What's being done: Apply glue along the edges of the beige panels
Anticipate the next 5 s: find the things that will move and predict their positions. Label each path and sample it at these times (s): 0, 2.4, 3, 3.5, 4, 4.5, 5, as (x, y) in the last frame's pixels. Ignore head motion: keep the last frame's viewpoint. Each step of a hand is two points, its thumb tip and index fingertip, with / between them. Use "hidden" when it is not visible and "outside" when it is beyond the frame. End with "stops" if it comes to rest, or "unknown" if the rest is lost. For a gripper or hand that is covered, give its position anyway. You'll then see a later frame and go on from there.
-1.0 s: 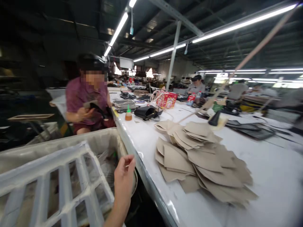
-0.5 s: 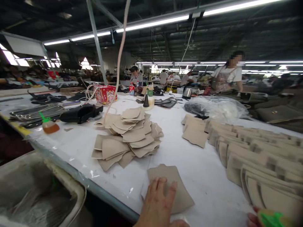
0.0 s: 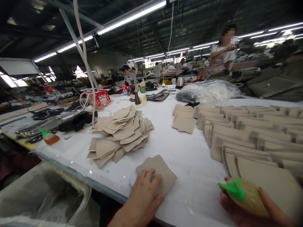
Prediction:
glue bottle with green nozzle: (246, 197) hidden (237, 194) (220, 188) (219, 192) (218, 183) (219, 186)
beige panel: (157, 177) (152, 171) (156, 173) (159, 175) stops
left hand: (162, 195)/(164, 177) (165, 197)/(163, 195) unknown

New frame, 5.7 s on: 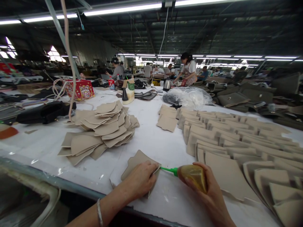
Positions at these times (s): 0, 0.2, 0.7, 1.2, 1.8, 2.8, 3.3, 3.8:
glue bottle with green nozzle: (191, 177) (192, 176) (191, 175) (190, 187) (190, 192) (193, 178) (190, 193) (191, 195)
left hand: (154, 174)/(160, 171) (154, 174)/(161, 172) (153, 174)/(160, 169) (153, 174)/(160, 168) (155, 176)/(159, 166) (154, 175)/(161, 168) (154, 175)/(160, 166) (156, 176)/(159, 165)
right hand: (189, 174)/(194, 165) (189, 175)/(194, 164) (187, 177)/(192, 166) (186, 184)/(191, 170) (186, 192)/(189, 176) (189, 178)/(194, 165) (188, 189)/(191, 174) (188, 194)/(191, 181)

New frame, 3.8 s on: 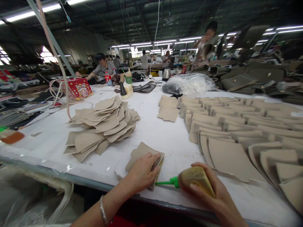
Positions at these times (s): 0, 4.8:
glue bottle with green nozzle: (194, 182) (226, 178)
beige panel: (145, 162) (132, 139)
left hand: (159, 166)/(162, 156) (162, 172)/(162, 160)
right hand: (192, 180)/(194, 168) (236, 174)/(223, 167)

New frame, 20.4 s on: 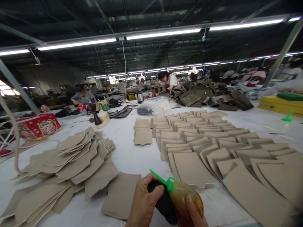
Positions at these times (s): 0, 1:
glue bottle with green nozzle: (185, 199) (183, 193)
black cloth: (163, 201) (166, 194)
left hand: (165, 186)/(165, 186) (172, 188)/(175, 184)
right hand: (187, 193)/(182, 186) (190, 187)/(178, 182)

